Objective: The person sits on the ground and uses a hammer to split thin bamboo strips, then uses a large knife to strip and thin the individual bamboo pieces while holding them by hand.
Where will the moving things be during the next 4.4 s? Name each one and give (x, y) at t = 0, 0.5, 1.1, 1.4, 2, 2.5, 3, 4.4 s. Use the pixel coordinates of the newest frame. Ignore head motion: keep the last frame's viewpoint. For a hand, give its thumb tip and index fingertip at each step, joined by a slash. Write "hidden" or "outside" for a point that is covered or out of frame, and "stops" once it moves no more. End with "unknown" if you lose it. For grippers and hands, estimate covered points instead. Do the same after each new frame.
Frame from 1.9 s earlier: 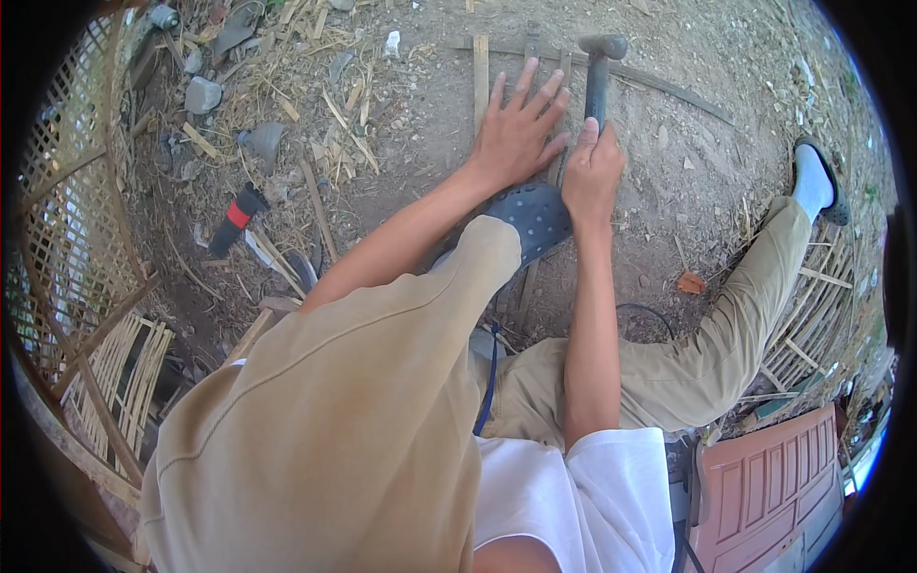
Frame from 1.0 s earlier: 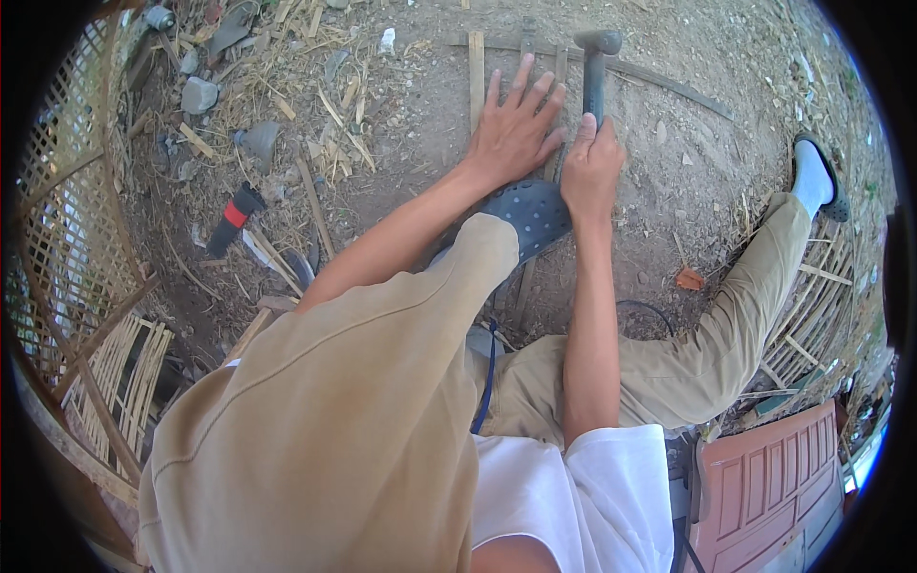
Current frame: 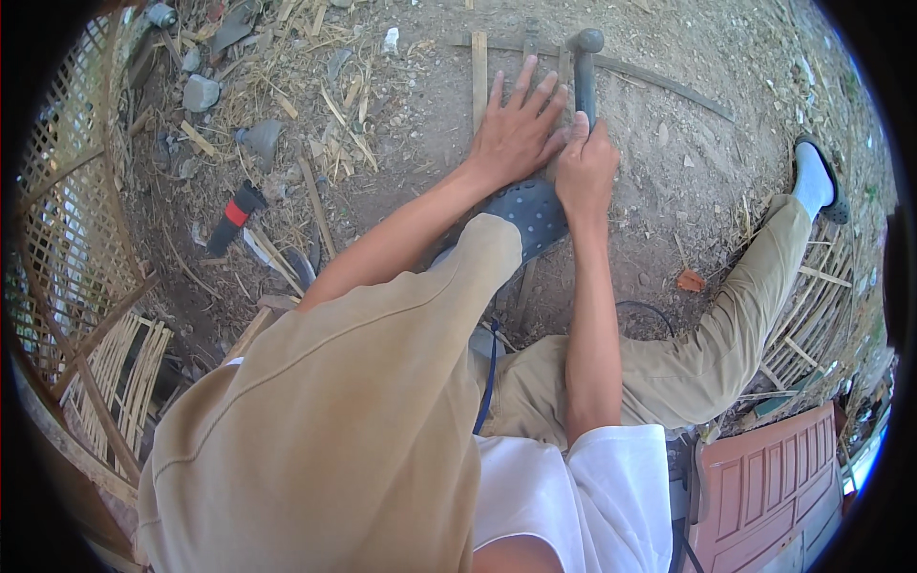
hammer with dark blue-grey handle: (585, 87) (599, 88) (614, 92) (619, 92) (618, 78) (592, 88) (603, 96) (601, 111)
right hand: (583, 112)/(580, 133) (592, 108)/(582, 132) (599, 115)/(579, 134) (610, 116)/(584, 133) (605, 102)/(589, 122) (589, 112)/(589, 132) (600, 120)/(593, 140) (598, 137)/(597, 160)

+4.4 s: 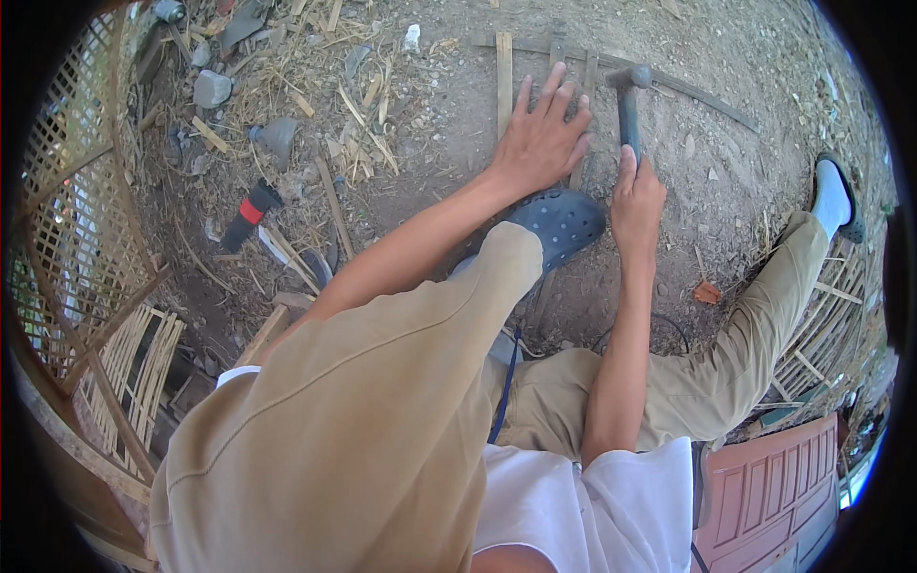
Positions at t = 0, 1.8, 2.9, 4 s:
hammer with dark blue-grey handle: (629, 122) (611, 112) (634, 109) (647, 139)
right hand: (625, 149)/(622, 171) (627, 129)/(597, 148) (630, 125)/(602, 146) (651, 158)/(623, 174)

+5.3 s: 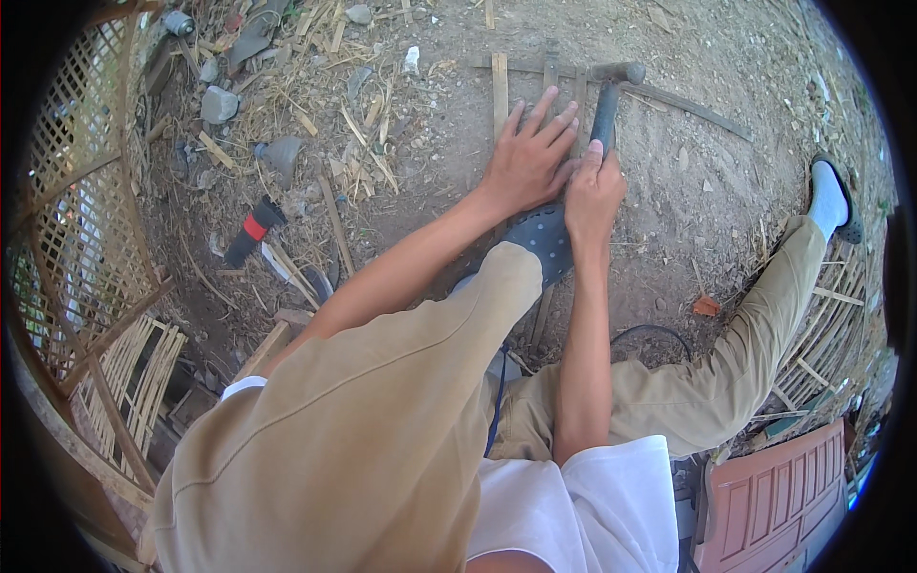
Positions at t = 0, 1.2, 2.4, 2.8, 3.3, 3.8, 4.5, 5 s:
hammer with dark blue-grey handle: (605, 117) (636, 105) (618, 123) (613, 118) (634, 124) (624, 117) stops
right hand: (595, 145)/(585, 160) (616, 128)/(615, 150) (611, 144)/(612, 160) (605, 140)/(608, 158) (614, 141)/(618, 157) (611, 138)/(616, 155) (609, 138)/(616, 150) (616, 138)/(617, 156)

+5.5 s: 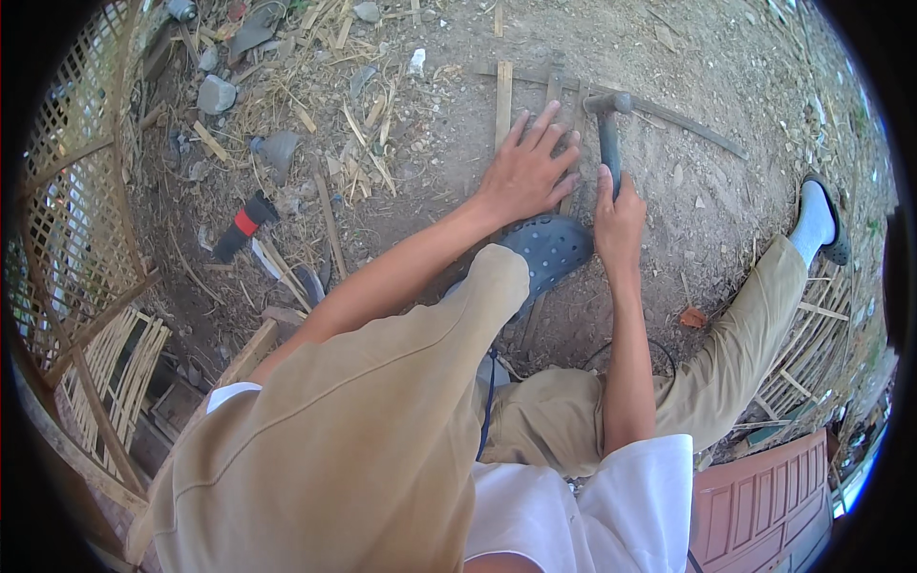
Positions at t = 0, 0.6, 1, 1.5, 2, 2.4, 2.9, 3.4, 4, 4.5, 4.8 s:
hammer with dark blue-grey handle: (609, 143) (608, 136) (624, 155) (630, 153) (622, 148) (623, 153) (626, 151) (625, 134) (617, 115) (635, 119) (639, 117)
right hand: (605, 166)/(607, 184) (606, 165)/(609, 185) (618, 173)/(620, 194) (624, 169)/(626, 191) (618, 165)/(621, 184) (617, 172)/(621, 194) (620, 167)/(624, 193) (622, 154)/(629, 182) (619, 144)/(614, 164) stops

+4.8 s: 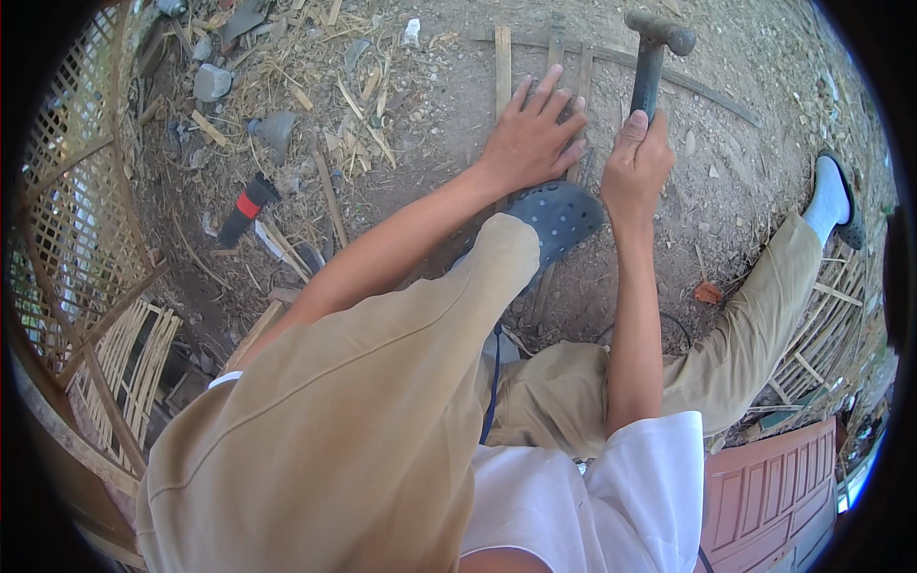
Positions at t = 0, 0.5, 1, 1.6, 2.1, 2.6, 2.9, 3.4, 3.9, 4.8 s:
hammer with dark blue-grey handle: (646, 83) (624, 95) (618, 84) (607, 97) (653, 87) (635, 125) (608, 118) (596, 123) (611, 117) (609, 117)
left hand: (581, 146)/(581, 113) (582, 148)/(582, 113) (579, 147)/(579, 111) (578, 148)/(579, 116) (576, 147)/(578, 114) (577, 149)/(576, 121) (576, 151)/(575, 132) stops
right hand: (632, 112)/(627, 128) (620, 117)/(618, 136) (613, 114)/(616, 133) (605, 118)/(609, 132) (625, 108)/(626, 130) (625, 148)/(631, 166) (603, 146)/(616, 164) (592, 146)/(606, 165) (608, 142)/(620, 162) (602, 138)/(616, 156)

